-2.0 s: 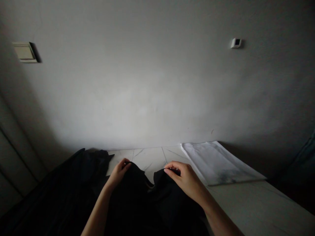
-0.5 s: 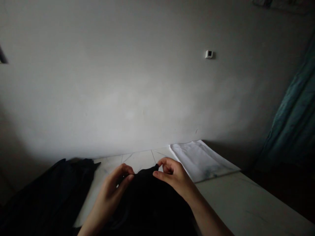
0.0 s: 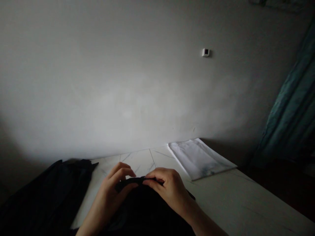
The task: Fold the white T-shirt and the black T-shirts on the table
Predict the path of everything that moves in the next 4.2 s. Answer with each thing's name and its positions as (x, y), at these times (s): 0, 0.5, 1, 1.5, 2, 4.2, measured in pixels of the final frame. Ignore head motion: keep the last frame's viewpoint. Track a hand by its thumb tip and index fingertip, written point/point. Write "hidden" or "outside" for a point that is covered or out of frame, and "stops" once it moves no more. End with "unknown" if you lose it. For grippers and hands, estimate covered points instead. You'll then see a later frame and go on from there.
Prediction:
black T-shirt: (143, 211) (146, 213) (136, 194) (126, 165) (133, 152) (141, 179)
left hand: (136, 182)/(134, 179) (139, 183)/(143, 182) (94, 133)/(99, 133) (71, 92)/(75, 95) (65, 69)/(69, 73) (114, 156)/(121, 154)
right hand: (142, 181)/(141, 182) (142, 182)/(140, 182) (176, 138)/(174, 138) (177, 99)/(177, 96) (178, 63)/(177, 69) (158, 146)/(156, 146)

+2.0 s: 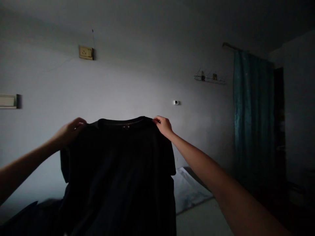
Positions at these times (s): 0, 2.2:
black T-shirt: (121, 184) (127, 221)
left hand: (85, 125)/(85, 125) (100, 193)/(108, 190)
right hand: (153, 119)/(153, 122) (146, 178)/(144, 179)

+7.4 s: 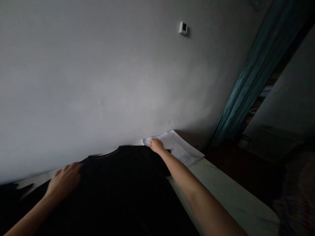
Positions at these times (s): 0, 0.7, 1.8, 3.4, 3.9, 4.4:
black T-shirt: (116, 200) (113, 196) outside outside (104, 230) (108, 208)
left hand: (84, 171)/(88, 164) (86, 171)/(88, 165) outside outside outside/(88, 223) (91, 181)/(96, 169)
right hand: (150, 145)/(150, 144) (120, 161)/(122, 153) (128, 217)/(133, 194) outside/(115, 216) (124, 235)/(120, 207) (121, 165)/(119, 158)

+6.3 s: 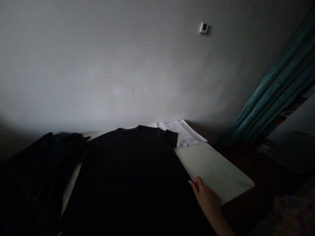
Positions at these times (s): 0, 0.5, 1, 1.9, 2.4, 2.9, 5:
black T-shirt: (132, 180) (133, 175) (133, 175) (132, 146) (131, 146) (132, 148) (134, 154)
right hand: (190, 180)/(193, 185) (153, 178)/(153, 168) (144, 147)/(147, 140) (140, 128)/(140, 127) (140, 127)/(140, 127) (133, 132)/(136, 128) (135, 164)/(130, 163)

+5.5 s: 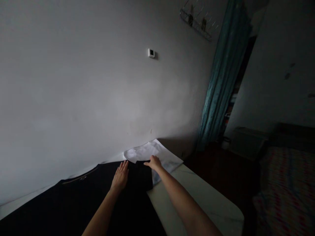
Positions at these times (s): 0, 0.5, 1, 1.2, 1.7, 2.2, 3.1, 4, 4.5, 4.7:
black T-shirt: (94, 206) (95, 207) (90, 199) (87, 212) outside outside outside outside outside outside
left hand: (126, 171)/(128, 162) (131, 174)/(131, 165) (119, 181)/(119, 169) (61, 217)/(69, 205) outside outside outside outside outside (4, 235)/(31, 208)
right hand: (145, 163)/(149, 160) (154, 162)/(152, 160) (132, 176)/(133, 166) (121, 177)/(123, 170) outside outside outside (57, 212)/(41, 224) (74, 208)/(61, 218) (67, 209)/(73, 199)

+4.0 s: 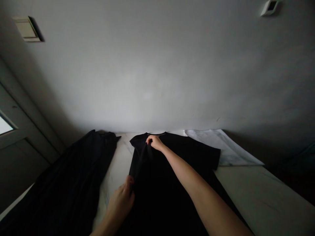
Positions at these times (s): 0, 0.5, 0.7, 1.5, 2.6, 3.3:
black T-shirt: (170, 184) (168, 179) (165, 172) (168, 167) (167, 167) (170, 182)
left hand: (129, 192)/(134, 184) (138, 164)/(141, 162) (133, 142)/(139, 137) (141, 135)/(139, 137) (139, 142)/(139, 138) (136, 171)/(138, 166)
right hand: (153, 144)/(148, 145) (158, 147)/(153, 148) (154, 146)/(155, 142) (158, 148)/(159, 139) (159, 153)/(152, 145) (160, 153)/(156, 145)

